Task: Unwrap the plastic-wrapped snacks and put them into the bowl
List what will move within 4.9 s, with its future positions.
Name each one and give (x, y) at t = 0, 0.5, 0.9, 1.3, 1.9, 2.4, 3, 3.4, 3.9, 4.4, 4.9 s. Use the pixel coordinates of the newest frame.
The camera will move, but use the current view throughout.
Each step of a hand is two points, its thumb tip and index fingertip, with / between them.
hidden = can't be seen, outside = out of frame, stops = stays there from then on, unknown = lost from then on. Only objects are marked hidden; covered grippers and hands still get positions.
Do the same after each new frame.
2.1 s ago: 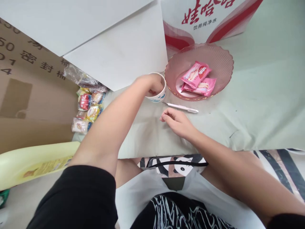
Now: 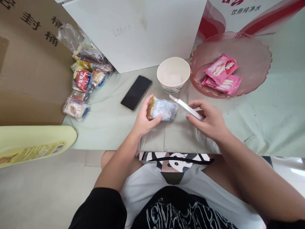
white utility knife: (188, 108) (188, 112) (196, 107) (199, 112) stops
yellow and blue snack packets: (163, 109) (158, 107) (156, 105) (174, 119) (172, 118) (174, 112) (174, 117) (173, 132) (171, 125) (177, 127) (258, 64)
clear plastic wrap: (163, 109) (158, 107) (155, 105) (164, 118) (164, 121) (172, 113) (168, 119) (168, 145) (170, 145) (161, 146) (166, 126)
left hand: (163, 115)/(154, 95) (158, 113)/(148, 94) (152, 109)/(147, 105) (148, 109)/(145, 113) (159, 112)/(156, 111) (142, 106)/(142, 100) (148, 126)/(151, 128) (160, 131)/(159, 133) (165, 125)/(165, 116) (166, 118)/(161, 115) (153, 114)/(146, 120)
right hand: (188, 115)/(185, 108) (189, 113)/(184, 111) (190, 113)/(185, 109) (181, 120)/(174, 113) (178, 120)/(173, 120) (206, 105)/(200, 105) (188, 121)/(189, 124) (186, 134)/(190, 137) (180, 132)/(174, 121) (168, 139)/(169, 117) (225, 101)/(220, 84)

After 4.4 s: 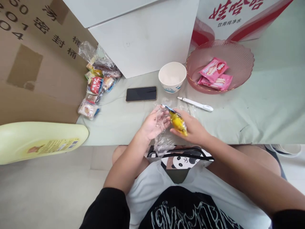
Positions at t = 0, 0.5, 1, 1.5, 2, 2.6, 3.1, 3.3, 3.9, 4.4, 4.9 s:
yellow and blue snack packets: (177, 120) (237, 62) (235, 69) stops
clear plastic wrap: (163, 132) (166, 116) (153, 133) (168, 114) (167, 115) (162, 117) (169, 117) (174, 126) (169, 121) (174, 115) (173, 120)
left hand: (166, 111)/(162, 109) (156, 108)/(150, 114) (142, 109)/(142, 126) (134, 97)/(146, 103) (143, 97)/(147, 109) (134, 105)/(140, 113) (140, 109)/(143, 103) (146, 114)/(150, 105) (133, 96)/(155, 96) (163, 115)/(167, 106) (157, 112)/(166, 117)
right hand: (169, 130)/(169, 112) (212, 91)/(209, 80) (170, 119)/(177, 102) (191, 101)/(196, 88) (190, 107)/(199, 91) (191, 111)/(190, 102) (201, 107)/(200, 110) (226, 90)/(214, 91) (171, 120)/(175, 122) (184, 109)/(186, 113) (197, 100)/(190, 111)

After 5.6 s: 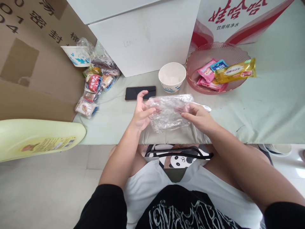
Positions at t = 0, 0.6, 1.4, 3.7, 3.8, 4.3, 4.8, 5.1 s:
white utility knife: (199, 106) (199, 106) (199, 106) (199, 106) (199, 106) (199, 106) (187, 104) (172, 106)
brown cocoa wafer packets: (106, 67) (106, 67) (106, 67) hidden (163, 112) (170, 110) (154, 104) (165, 106)
clear plastic wrap: (100, 59) (100, 59) (100, 59) hidden (163, 111) (170, 109) (154, 103) (165, 106)
left hand: (158, 110)/(153, 96) (161, 110)/(157, 107) (174, 114)/(172, 107) unknown
right hand: (179, 115)/(187, 116) (178, 113)/(177, 110) (174, 119)/(179, 120) (166, 124)/(166, 112) (166, 124)/(166, 110) (173, 112)/(175, 109) (187, 108)/(184, 106) (172, 110)/(170, 109)

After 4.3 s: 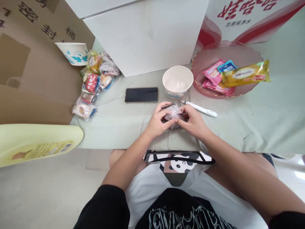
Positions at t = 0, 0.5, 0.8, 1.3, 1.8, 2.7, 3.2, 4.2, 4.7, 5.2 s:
white utility knife: (200, 109) (193, 110) (178, 115) (187, 115) (182, 114) (209, 103) stops
brown cocoa wafer packets: (173, 115) (155, 108) (167, 112) (172, 113) (169, 108) (170, 122) (171, 122) (225, 90) (219, 79) (219, 79)
clear plastic wrap: (173, 114) (153, 108) (164, 112) (172, 114) (170, 109) (162, 119) (169, 121) (134, 94) (150, 99) (167, 110)
left hand: (176, 121)/(171, 117) (159, 106)/(147, 98) (171, 114)/(166, 103) (173, 118)/(175, 114) (172, 113)/(166, 105) (146, 106)/(140, 102) (157, 112)/(152, 115) (118, 94)/(120, 100) (156, 110)/(148, 111) (146, 115)/(142, 118)
right hand: (176, 118)/(179, 115) (192, 114)/(188, 111) (176, 117)/(174, 115) (178, 119)/(177, 112) (178, 117)/(174, 111) (184, 123)/(180, 120) (178, 136)/(173, 135) (237, 73)/(236, 71) unknown

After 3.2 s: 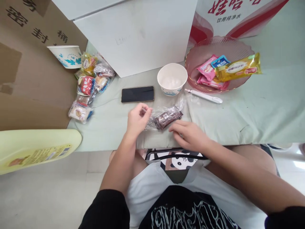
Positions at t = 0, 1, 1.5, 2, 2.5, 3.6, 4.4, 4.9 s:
brown cocoa wafer packets: (168, 118) (217, 83) (212, 72) stops
clear plastic wrap: (164, 116) (128, 93) (145, 96) (162, 106) (163, 122) (163, 127) (165, 116) (164, 113)
left hand: (153, 109)/(148, 112) (113, 93)/(115, 99) (151, 107)/(144, 109) (141, 112)/(138, 116) (142, 118)/(139, 121) (128, 111)/(126, 120) (147, 130)/(154, 119) (135, 116)/(136, 116)
right hand: (176, 132)/(171, 132) (229, 65)/(228, 63) unknown

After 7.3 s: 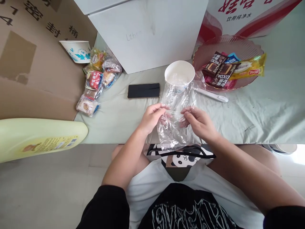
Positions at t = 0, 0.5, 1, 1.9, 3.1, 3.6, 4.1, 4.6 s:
clear plastic wrap: (176, 116) (181, 116) (176, 125) (176, 110) (175, 118) (167, 67) hidden hidden
left hand: (168, 110)/(169, 110) (173, 111)/(177, 108) (170, 109)/(169, 117) (170, 110)/(170, 107) (178, 120)/(180, 108) (161, 77)/(161, 75) (179, 66)/(178, 67) (122, 93)/(123, 99)
right hand: (181, 112)/(181, 116) (189, 108)/(184, 105) (182, 112)/(184, 117) (181, 112)/(183, 111) (182, 117)/(174, 121) (187, 108)/(181, 108) (189, 108)/(185, 109) (136, 101)/(131, 98)

